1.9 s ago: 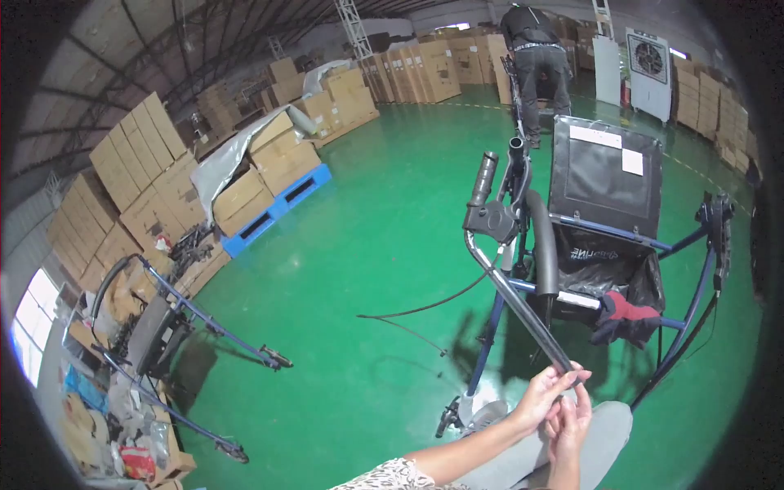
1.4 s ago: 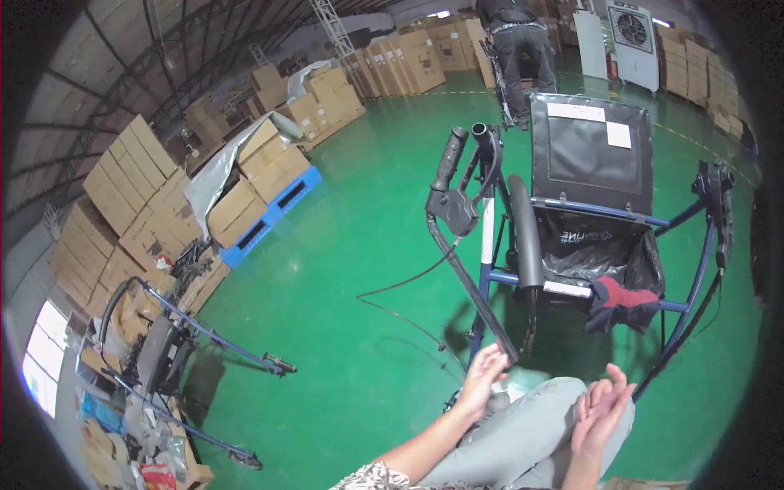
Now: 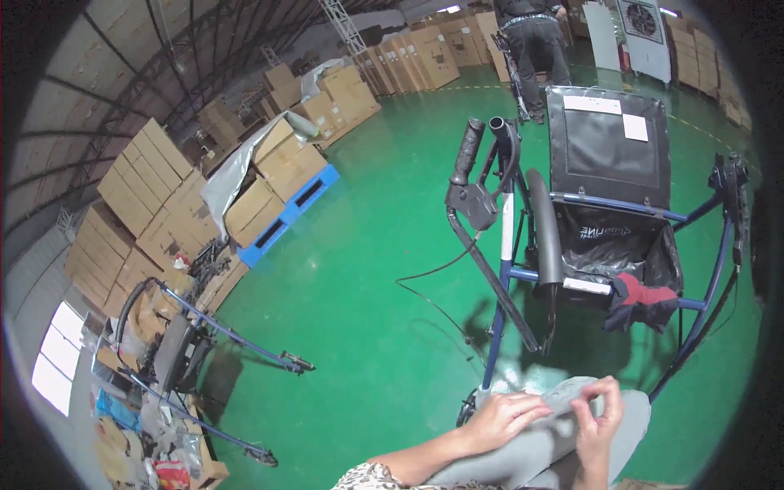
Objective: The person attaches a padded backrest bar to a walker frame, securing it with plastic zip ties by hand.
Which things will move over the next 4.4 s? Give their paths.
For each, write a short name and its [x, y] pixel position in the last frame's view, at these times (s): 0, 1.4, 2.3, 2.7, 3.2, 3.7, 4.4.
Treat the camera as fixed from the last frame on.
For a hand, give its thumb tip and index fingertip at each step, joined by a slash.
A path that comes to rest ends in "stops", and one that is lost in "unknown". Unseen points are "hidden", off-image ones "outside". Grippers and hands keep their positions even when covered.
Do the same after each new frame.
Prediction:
black walker handle with brake lever: [733, 282] [733, 282] [733, 282] [733, 282] [729, 284] [732, 305] [727, 307]
narrow clear plastic sleeve: [560, 397] [609, 453] [602, 435] [633, 384] [570, 423] [609, 447] [626, 434]
left hand: [543, 412]/[541, 413] [612, 468]/[614, 463] [605, 463]/[614, 442] [649, 399]/[635, 402] [677, 443]/[655, 452] [680, 424]/[660, 433] [687, 426]/[664, 435]
right hand: [574, 404]/[587, 398] [629, 480]/[644, 464] [622, 457]/[614, 457] [690, 339]/[698, 325] [733, 256]/[743, 204] [743, 248]/[743, 205] [740, 254]/[743, 212]

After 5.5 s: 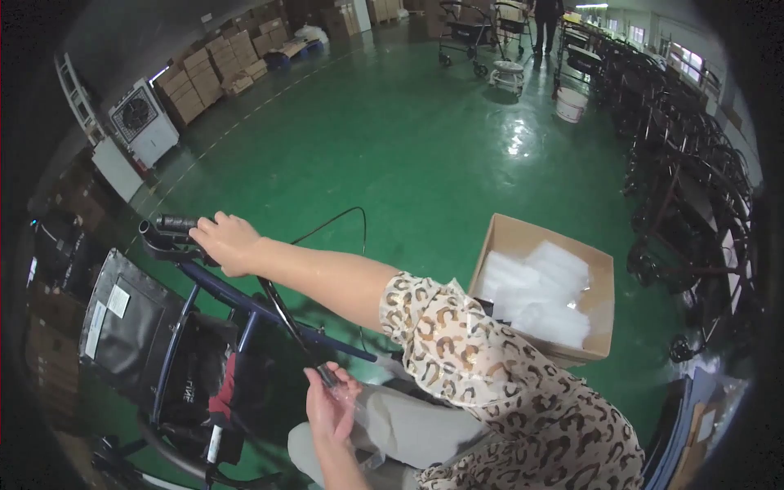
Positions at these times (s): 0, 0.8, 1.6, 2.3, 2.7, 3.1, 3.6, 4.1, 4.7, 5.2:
black walker handle with brake lever: [267, 288] [273, 287] [259, 276] [262, 285] [239, 260] [244, 253] [235, 252] [244, 239] [250, 238] [247, 247]
narrow clear plastic sleeve: [349, 404] [312, 365] [304, 349] [297, 343] [276, 313] [282, 314] [276, 308] [296, 280] [299, 277] [294, 284]
left hand: [307, 370]/[336, 366] [304, 378]/[324, 384] [253, 295]/[290, 301] [284, 337]/[303, 340] [282, 334]/[306, 341] [285, 334]/[307, 342] [289, 339]/[303, 327] [328, 304]/[321, 296] [330, 305]/[324, 299] [321, 310]/[317, 304]
right hand: [226, 258]/[199, 233] [231, 262]/[213, 248] [224, 246]/[196, 227] [226, 252]/[197, 232] [277, 316]/[285, 339] [255, 250]/[253, 270] [268, 252]/[269, 270] [350, 330]/[355, 324] [348, 324]/[356, 324] [330, 345]/[330, 324]

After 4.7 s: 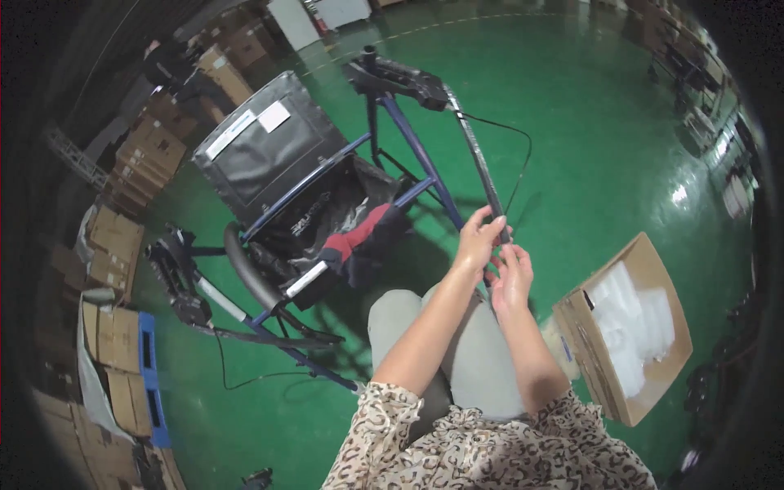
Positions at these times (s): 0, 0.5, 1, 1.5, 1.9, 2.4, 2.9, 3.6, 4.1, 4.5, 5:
black walker handle with brake lever: [461, 119] [457, 124] [449, 123] [463, 133] [441, 146] [451, 137] stops
narrow clear plastic sleeve: [485, 178] [479, 181] [474, 181] [480, 188] [444, 203] [459, 201] stops
long wide clear plastic bag: hidden hidden hidden hidden hidden hidden [733, 360] [484, 402] outside [270, 475] [346, 469]
left hand: [502, 218]/[495, 210] [489, 218]/[485, 211] [491, 217]/[479, 212] [499, 220]/[490, 218] [454, 240]/[451, 240] [441, 254]/[439, 248] [540, 279]/[536, 272] [434, 425]/[445, 392] outside outside [317, 451]/[309, 428]
right hand: [505, 244]/[510, 249] [483, 252]/[489, 234] [490, 257]/[486, 239] [501, 260]/[496, 236] [618, 308]/[621, 295] [668, 388]/[666, 386] unknown

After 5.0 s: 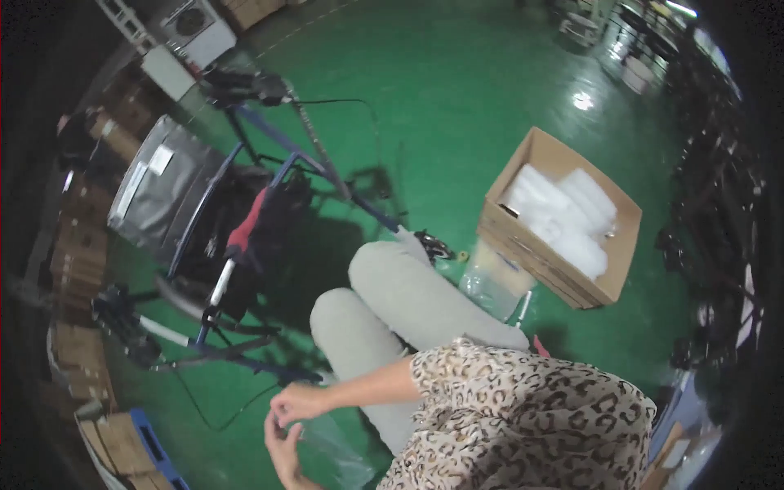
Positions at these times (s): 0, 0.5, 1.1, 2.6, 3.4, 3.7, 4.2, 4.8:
black padded curved backrest bar: [181, 301] [181, 301] [181, 301] [169, 292] [162, 351] [182, 387] [170, 371] [195, 373]
long wide clear plastic bag: [328, 441] [340, 426] [342, 408] [303, 448] [274, 445] [275, 454] stops
red and navy cloth: [249, 225] [249, 225] [249, 225] [249, 225] [249, 225] [254, 223] [219, 256] [149, 322]
left hand: [293, 431]/[277, 411] [286, 411]/[283, 410] [292, 399]/[304, 392] [290, 418]/[294, 423] [248, 416]/[241, 412] [239, 443]/[249, 436] [232, 431]/[240, 425] [262, 433]/[270, 423]
right hand: [278, 420]/[284, 413] [295, 402]/[296, 405] [303, 399]/[308, 402] [192, 312]/[187, 278] [243, 440]/[207, 387] [230, 252]/[237, 204] [222, 280]/[220, 263] [132, 328]/[144, 349]

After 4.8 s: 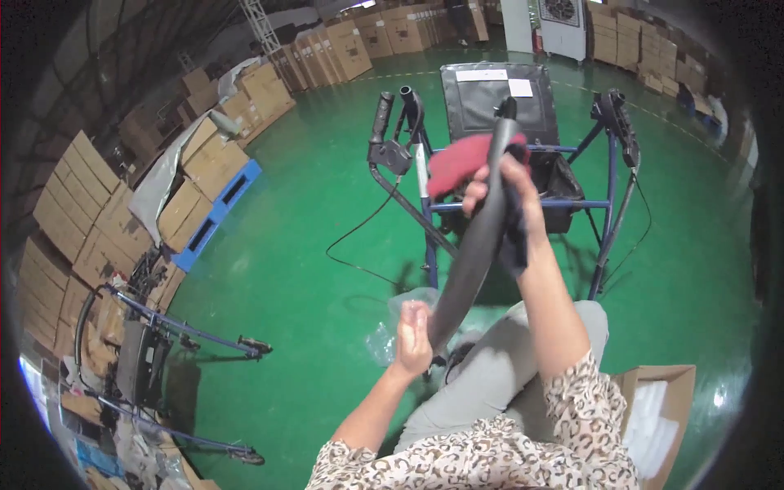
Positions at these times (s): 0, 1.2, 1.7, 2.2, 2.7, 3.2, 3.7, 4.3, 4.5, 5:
black padded curved backrest bar: [481, 233] [451, 221] [281, 261] [306, 322] [316, 321] [324, 310] [433, 108] [561, 202] [568, 207] [547, 240]
long wide clear plastic bag: [392, 331] [362, 323] [382, 344] [373, 341] [386, 340] [393, 341] [389, 321] [417, 311] [414, 313] [424, 310]
red and navy cloth: [480, 165] [460, 188] [393, 297] [450, 241] [537, 139] hidden hidden hidden hidden hidden
left hand: [416, 310]/[426, 312] [387, 314]/[391, 303] [307, 286]/[330, 283] [279, 306]/[283, 312] [295, 305]/[295, 305] [312, 302]/[310, 301] [342, 282]/[348, 281] [396, 242]/[411, 247] [391, 245]/[411, 245] [401, 248]/[415, 260]
right hand: [502, 159]/[480, 175] [425, 203]/[428, 195] [386, 311]/[400, 290] [494, 205]/[491, 214] [540, 119]/[544, 109] [414, 311]/[395, 279] [525, 219]/[516, 173] [629, 285]/[639, 250] [631, 293]/[643, 259] [617, 309]/[627, 271]

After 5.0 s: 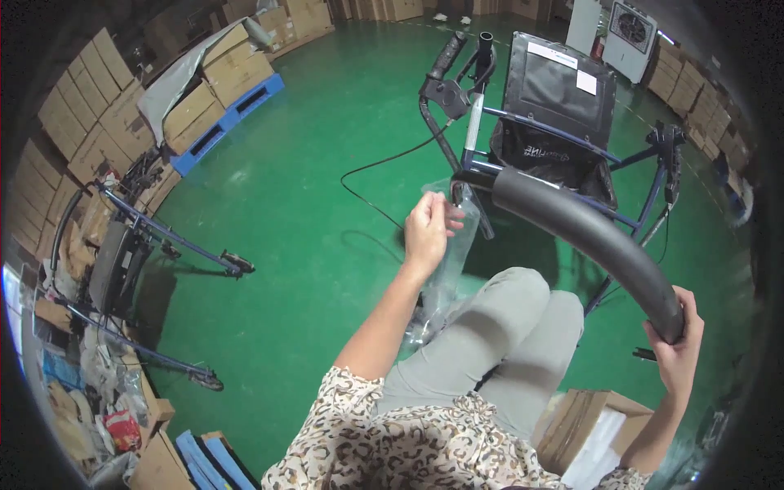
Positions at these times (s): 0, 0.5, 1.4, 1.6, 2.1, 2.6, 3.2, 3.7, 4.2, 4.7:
black padded curved backrest bar: [600, 239] [597, 254] [591, 254] [573, 279] [571, 272] [516, 274] [531, 125] [534, 159] [512, 149] [511, 155]
long wide clear plastic bag: [445, 269] [440, 275] [426, 262] [428, 281] [431, 264] [432, 266] [400, 109] [428, 138] [452, 128] [438, 132]
left hand: [439, 196]/[450, 212] [495, 235]/[505, 232] [508, 236]/[512, 250] [497, 232]/[488, 246] [518, 250]/[513, 261] [586, 324]/[585, 333] [323, 161]/[367, 143] [333, 151]/[380, 113] [601, 214]/[582, 172] [451, 112]/[456, 94]
right hand: [642, 330]/[660, 299] [642, 340]/[658, 308] [624, 331]/[637, 305] [629, 333]/[642, 302] [616, 335]/[630, 294] [596, 324]/[583, 262] [624, 290]/[639, 215] [607, 294]/[628, 219] [571, 323]/[622, 192] [594, 322]/[635, 193]

